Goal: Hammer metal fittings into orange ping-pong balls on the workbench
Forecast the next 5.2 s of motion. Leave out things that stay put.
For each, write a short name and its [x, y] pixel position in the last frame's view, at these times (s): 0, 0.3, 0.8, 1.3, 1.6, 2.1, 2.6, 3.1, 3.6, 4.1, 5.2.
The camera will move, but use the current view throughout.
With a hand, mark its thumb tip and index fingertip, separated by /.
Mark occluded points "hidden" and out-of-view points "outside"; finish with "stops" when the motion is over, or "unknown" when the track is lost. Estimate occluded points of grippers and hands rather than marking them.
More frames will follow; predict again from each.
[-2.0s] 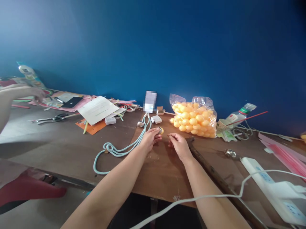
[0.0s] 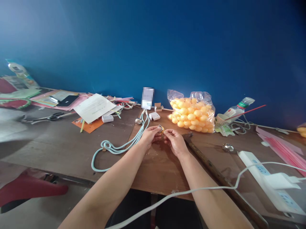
claw hammer with wooden handle: [210, 166] [210, 166] [210, 166] [210, 166] [210, 166] [210, 166] [210, 166] [210, 166] [210, 166] [210, 166] [197, 165]
right hand: [165, 131]/[165, 132] [164, 132]/[165, 132] [165, 132]/[166, 132] [165, 132]/[166, 132] [165, 132]/[166, 132] [165, 131]/[166, 132] [164, 131]/[166, 132] [164, 131]/[165, 132] [164, 132]/[167, 133] [165, 130]/[167, 133] [187, 148]/[187, 154]

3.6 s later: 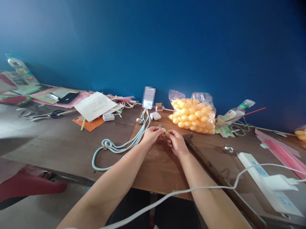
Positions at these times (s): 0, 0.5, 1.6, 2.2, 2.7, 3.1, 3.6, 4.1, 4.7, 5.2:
orange ball with metal fitting: [162, 129] [162, 129] [162, 129] [161, 129] [161, 128] [161, 129] [160, 129] [162, 129] [160, 126] [158, 122]
claw hammer with wooden handle: [210, 167] [210, 167] [196, 161] [187, 165] [186, 165] [187, 167] [186, 167] [187, 169] [198, 163] [212, 166]
left hand: [166, 128]/[163, 130] [165, 126]/[163, 129] [161, 128]/[162, 129] [160, 127]/[161, 129] [160, 127]/[161, 128] [160, 126]/[161, 127] [160, 126]/[161, 128] [160, 126]/[161, 127] [158, 124]/[160, 126] [154, 120]/[157, 121]
right hand: [165, 132]/[168, 133] [167, 129]/[168, 133] [188, 148]/[187, 154] [178, 150]/[180, 157] [178, 151]/[180, 158] [180, 152]/[180, 157] [179, 152]/[177, 155] [179, 152]/[177, 155] [188, 154]/[189, 152] [206, 161]/[208, 158]

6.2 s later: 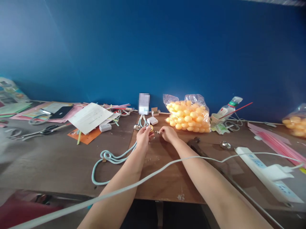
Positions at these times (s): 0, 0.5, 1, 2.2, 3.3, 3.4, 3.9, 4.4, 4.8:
orange ball with metal fitting: [150, 128] [158, 132] [161, 133] [163, 134] stops
small metal pin: [158, 132] [168, 134] [166, 136] hidden hidden hidden hidden hidden hidden
left hand: [151, 125]/[150, 126] [158, 129]/[158, 130] [159, 131]/[161, 131] [163, 131]/[163, 131] stops
right hand: [160, 132]/[159, 134] [168, 134]/[168, 135] [168, 135]/[167, 135] [167, 136]/[167, 136] [167, 136]/[168, 137] stops

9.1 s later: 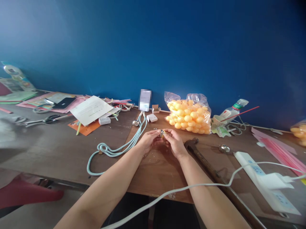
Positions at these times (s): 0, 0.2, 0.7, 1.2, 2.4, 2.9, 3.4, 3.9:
orange ball with metal fitting: [162, 132] [162, 133] [162, 133] [162, 133] [161, 134] [161, 135] [157, 131] [155, 129]
claw hammer with wooden handle: [211, 172] [211, 172] [211, 172] [211, 172] [206, 176] [190, 175] [194, 165] [205, 164]
left hand: [161, 131]/[164, 131] [161, 131]/[164, 132] [161, 131]/[164, 132] [160, 131]/[162, 131] [159, 131]/[160, 132] [160, 131]/[161, 133] [156, 128]/[157, 130] [155, 126]/[155, 127]
right hand: [164, 132]/[164, 131] [164, 133]/[164, 131] [164, 133]/[164, 131] [171, 130]/[170, 129] [198, 160]/[194, 160] [182, 157]/[179, 156] [187, 157]/[186, 153] [194, 151]/[192, 146]

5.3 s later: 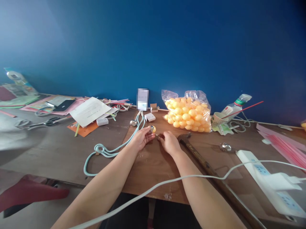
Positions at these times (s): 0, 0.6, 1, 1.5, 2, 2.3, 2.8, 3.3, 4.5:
right hand: [160, 137]/[160, 136] [158, 132]/[160, 133] [158, 130]/[159, 131] [159, 129]/[161, 130] [159, 130]/[160, 129] [158, 131]/[159, 130] [158, 131]/[158, 130] stops

